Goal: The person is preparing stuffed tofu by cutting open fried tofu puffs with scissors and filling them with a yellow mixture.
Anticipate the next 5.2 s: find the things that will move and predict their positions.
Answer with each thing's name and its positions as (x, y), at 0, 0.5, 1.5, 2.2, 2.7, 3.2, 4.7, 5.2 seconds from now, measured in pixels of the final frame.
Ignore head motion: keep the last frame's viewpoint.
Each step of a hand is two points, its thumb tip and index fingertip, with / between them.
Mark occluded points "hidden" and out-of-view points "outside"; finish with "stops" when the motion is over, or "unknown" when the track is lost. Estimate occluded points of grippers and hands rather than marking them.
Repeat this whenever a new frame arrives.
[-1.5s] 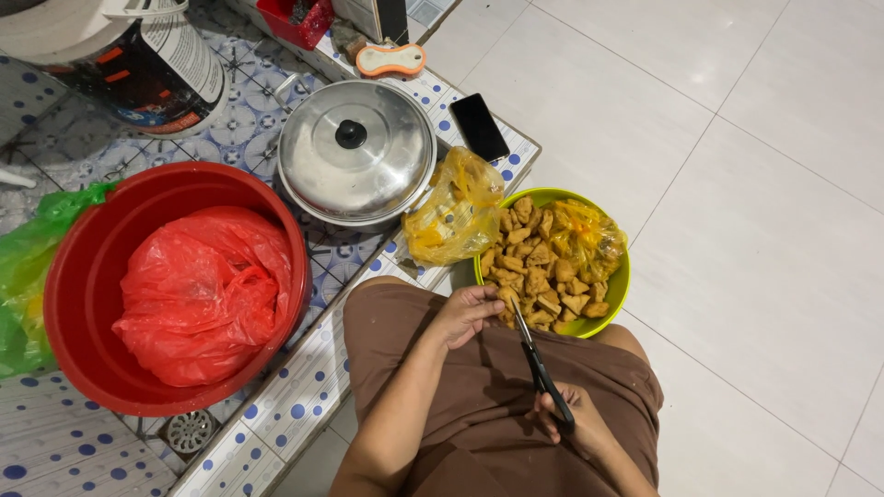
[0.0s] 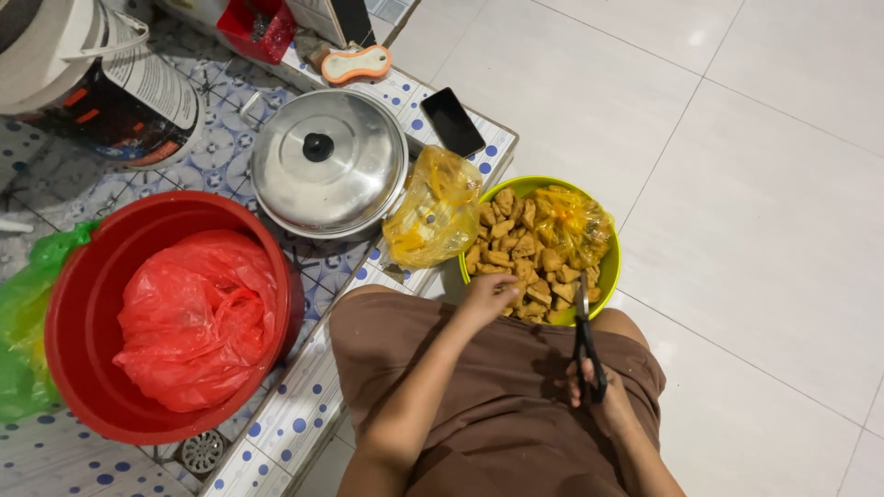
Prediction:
black-handled scissors: (584, 341) (599, 336) (598, 331) (597, 329) (596, 330) (597, 330) (520, 367) (516, 366)
left hand: (518, 291)/(515, 280) (538, 282)/(543, 267) (452, 201)/(444, 200) (451, 197)/(440, 196) (453, 201)/(447, 197) (451, 208)/(445, 206) (466, 296)/(473, 264) (466, 303)/(475, 268)
right hand: (589, 360)/(569, 373) (604, 354)/(581, 366) (603, 348)/(579, 362) (604, 345)/(580, 360) (602, 346)/(579, 360) (601, 346)/(580, 361) (544, 410)/(529, 419) (537, 400)/(524, 415)

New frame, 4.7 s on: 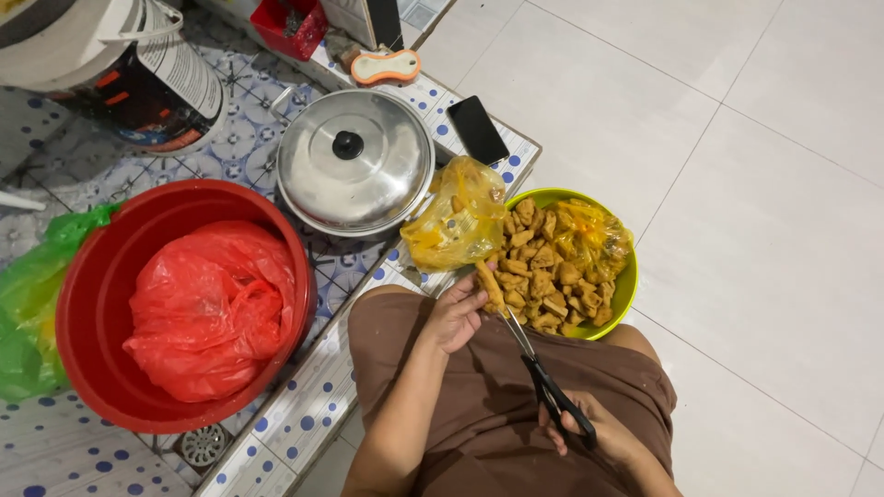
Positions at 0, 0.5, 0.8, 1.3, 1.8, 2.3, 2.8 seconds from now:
black-handled scissors: (537, 370) (532, 369) (532, 363) (538, 363) (537, 366) (538, 367) (564, 349)
fried tofu puff: (490, 286) (492, 291) (496, 293) (505, 308) (504, 315) (502, 319) hidden
left hand: (485, 297)/(493, 266) (485, 304)/(494, 271) (492, 308)/(502, 277) (501, 322)/(515, 296) (498, 327)/(512, 300) (496, 330)/(509, 302) (527, 300)/(521, 272)
right hand: (561, 414)/(543, 422) (554, 404)/(537, 418) (543, 399)/(538, 407) (550, 397)/(539, 409) (548, 394)/(542, 411) (546, 395)/(545, 413) (562, 370)/(558, 385)

